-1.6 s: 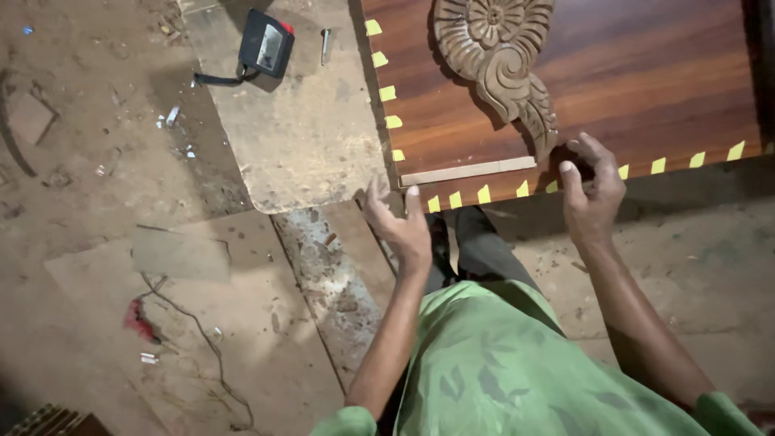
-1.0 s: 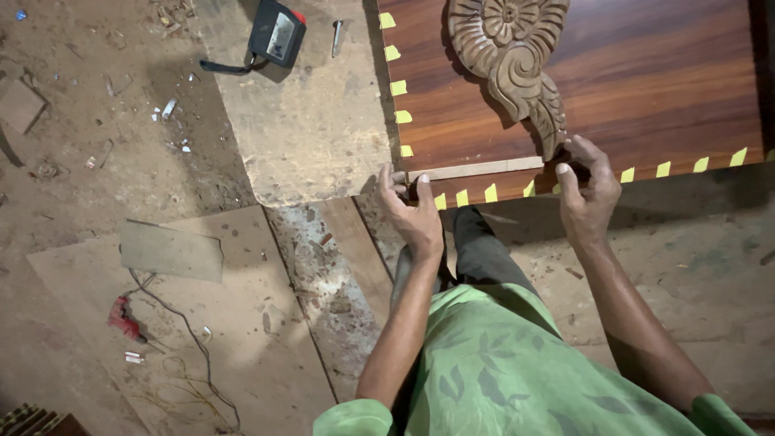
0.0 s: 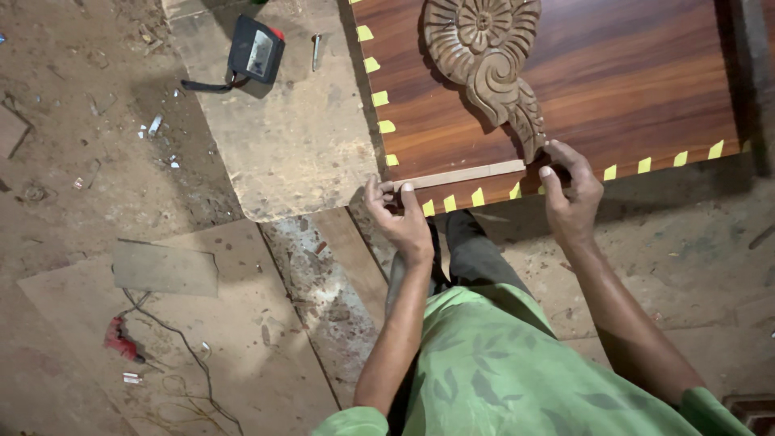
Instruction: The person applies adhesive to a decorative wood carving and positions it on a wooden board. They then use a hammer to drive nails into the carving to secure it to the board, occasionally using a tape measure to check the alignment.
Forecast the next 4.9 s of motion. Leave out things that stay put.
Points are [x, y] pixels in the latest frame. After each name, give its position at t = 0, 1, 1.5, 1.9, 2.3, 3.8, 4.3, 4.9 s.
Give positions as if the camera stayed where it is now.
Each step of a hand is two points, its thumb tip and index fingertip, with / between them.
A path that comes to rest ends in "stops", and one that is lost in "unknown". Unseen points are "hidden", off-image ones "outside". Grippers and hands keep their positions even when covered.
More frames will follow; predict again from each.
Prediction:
thin wooden strip: [459, 176] [435, 181] [435, 190] [506, 221] [509, 228] [507, 215] [508, 216] outside
left hand: [404, 186]/[370, 176] [383, 191]/[347, 183] [377, 196]/[345, 185] [477, 175]/[481, 160] [498, 206]/[521, 187] [467, 147]/[477, 115] [465, 145]/[469, 110] [357, 27]/outside
right hand: [542, 167]/[549, 142] [536, 176]/[542, 147] [423, 207]/[418, 184] [509, 222]/[506, 206] [510, 223]/[510, 208] [509, 209]/[508, 199] [509, 211]/[506, 203] outside

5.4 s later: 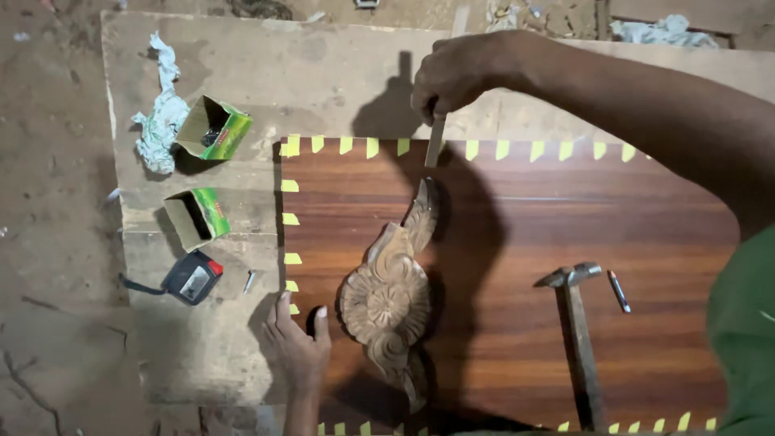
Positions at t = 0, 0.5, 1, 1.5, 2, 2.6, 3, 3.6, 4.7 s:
thin wooden strip: [446, 91] [420, 113] [419, 114] [417, 114] [447, 104] outside outside stops
floral wood carving: [385, 303] [385, 303] [385, 303] [385, 303] [385, 303] [385, 303] [358, 303] stops
left hand: [324, 311]/[286, 294] [320, 320]/[281, 302] [319, 322]/[281, 304] [317, 321]/[282, 302] [318, 309]/[280, 293] [355, 374]/[347, 345] [356, 369]/[356, 346] stops
right hand: [439, 111]/[434, 120] [418, 139]/[416, 143] [419, 134]/[414, 142] [423, 137]/[433, 142] [439, 123]/[430, 116] outside outside/[379, 430] stops

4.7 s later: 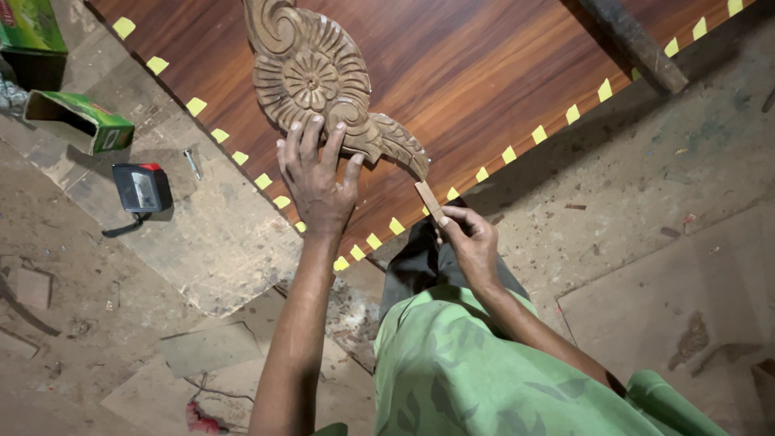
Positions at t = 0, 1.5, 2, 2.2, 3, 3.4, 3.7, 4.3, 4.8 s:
thin wooden strip: [444, 225] outside outside outside [424, 181] [391, 204] [378, 206] stops
floral wood carving: [311, 80] [325, 57] stops
left hand: [362, 156]/[341, 126] [344, 138]/[295, 136] [349, 141]/[301, 139] [348, 140]/[301, 140] [319, 235]/[306, 223] [349, 229]/[330, 227] [339, 230]/[315, 230] stops
right hand: [443, 218]/[439, 211] outside outside outside [415, 191]/[403, 182] [387, 225]/[366, 218] [382, 229]/[361, 216] [382, 220]/[364, 212] [382, 219]/[362, 211]

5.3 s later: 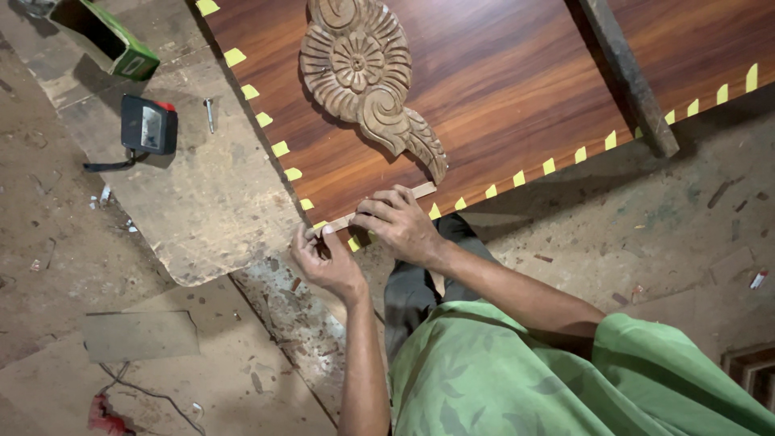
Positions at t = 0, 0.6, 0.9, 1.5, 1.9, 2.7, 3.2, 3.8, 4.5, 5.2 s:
wooden-handled hammer: [620, 61] [620, 61] [620, 61] [620, 61] [620, 61] [596, 36] [496, 202] [615, 273] [498, 202] [512, 134]
left hand: [329, 229]/[303, 223] [330, 228]/[308, 224] [329, 228]/[308, 225] [366, 200]/[343, 183] [420, 167]/[437, 131] [421, 168]/[434, 138] [417, 159]/[433, 131] [416, 156]/[431, 127] [416, 157]/[432, 128] [395, 201]/[390, 162]
right hand: [372, 232]/[355, 218] [459, 182]/[457, 158] [450, 181]/[457, 159] [438, 179]/[458, 154] [437, 180]/[460, 153] [595, 67]/[630, 37] [516, 253]/[527, 212] [532, 275]/[549, 246] [506, 260]/[519, 226] [520, 192]/[531, 153]

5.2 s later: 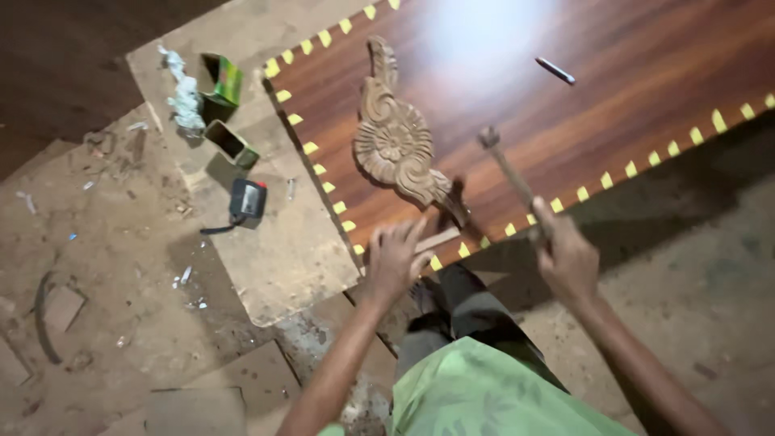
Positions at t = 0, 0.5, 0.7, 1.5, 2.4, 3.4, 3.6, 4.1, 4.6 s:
thin wooden strip: [419, 247] [336, 101] [328, 74] [332, 68] [326, 69] [333, 80] stops
wooden-handled hammer: [521, 188] [494, 127] [498, 130] [518, 143] stops
floral wood carving: [392, 142] [392, 142] [392, 142] [397, 150] [408, 157] [402, 154] stops
left hand: [430, 251]/[422, 218] [337, 124]/[335, 104] [332, 94]/[335, 73] [347, 89]/[348, 71] [307, 102]/[271, 97] [302, 112]/[273, 110] stops
right hand: [538, 236]/[539, 202] [515, 156]/[515, 121] [449, 104]/[448, 70] [397, 96]/[408, 64] [408, 100]/[421, 69] [397, 100]/[411, 68] [394, 96]/[408, 63] [392, 98]/[408, 65] [382, 74]/[384, 54]

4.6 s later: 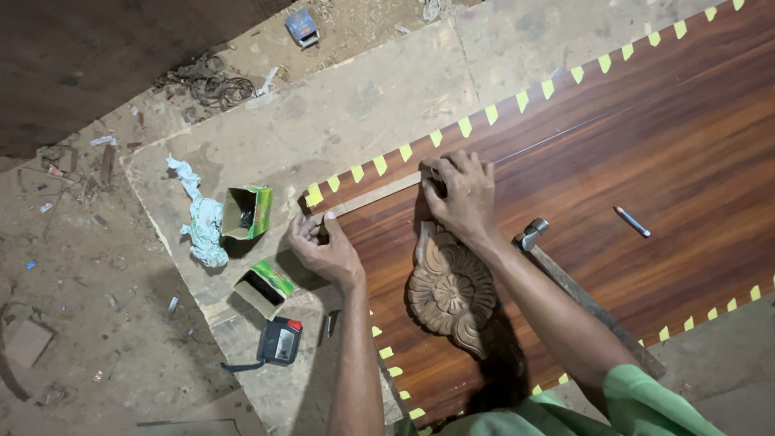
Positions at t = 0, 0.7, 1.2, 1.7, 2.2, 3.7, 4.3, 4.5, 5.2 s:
wooden-handled hammer: [579, 296] [579, 296] [579, 296] [579, 296] [579, 296] [579, 296] [579, 296] [579, 296] [516, 233]
floral wood carving: [449, 293] [450, 293] [450, 292] [450, 293] [449, 290] [451, 292] [465, 293] stops
left hand: [330, 215]/[300, 214] [330, 216]/[297, 215] [330, 216]/[294, 215] [328, 216]/[295, 214] [337, 209]/[298, 208] [340, 205]/[292, 203] [439, 238]/[430, 202] [447, 234]/[431, 204] [444, 228]/[426, 207]
right hand: [428, 183]/[431, 161] [429, 186]/[430, 170] [441, 214]/[461, 180] [438, 215]/[459, 183] [445, 209]/[464, 185] [449, 205]/[467, 178] [439, 202]/[455, 175] [467, 226]/[481, 185] [529, 261]/[523, 218]

